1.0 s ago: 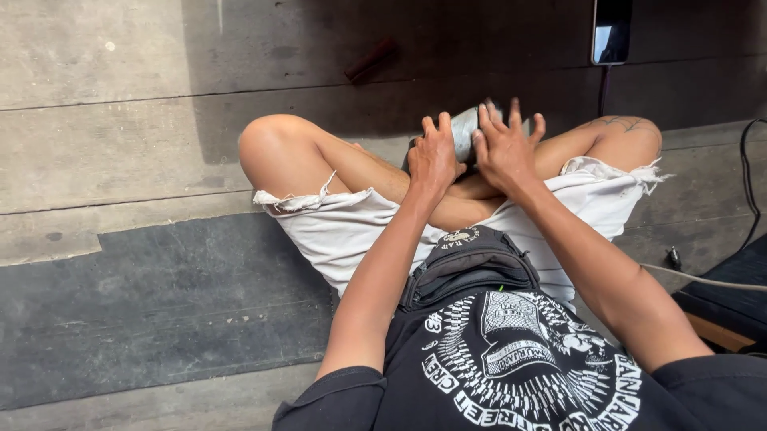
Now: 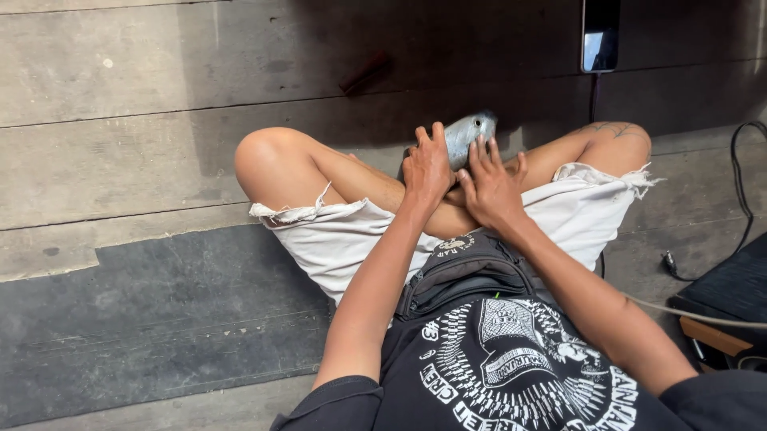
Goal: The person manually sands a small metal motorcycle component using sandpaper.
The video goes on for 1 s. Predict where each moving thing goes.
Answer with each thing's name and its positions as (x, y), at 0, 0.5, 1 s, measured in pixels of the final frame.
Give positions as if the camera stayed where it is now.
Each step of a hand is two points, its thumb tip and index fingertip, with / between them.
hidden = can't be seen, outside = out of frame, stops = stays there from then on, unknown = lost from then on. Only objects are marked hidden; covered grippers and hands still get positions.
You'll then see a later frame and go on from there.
right hand: (462, 172)/(473, 145) (478, 132)/(493, 116) (468, 146)/(485, 125)

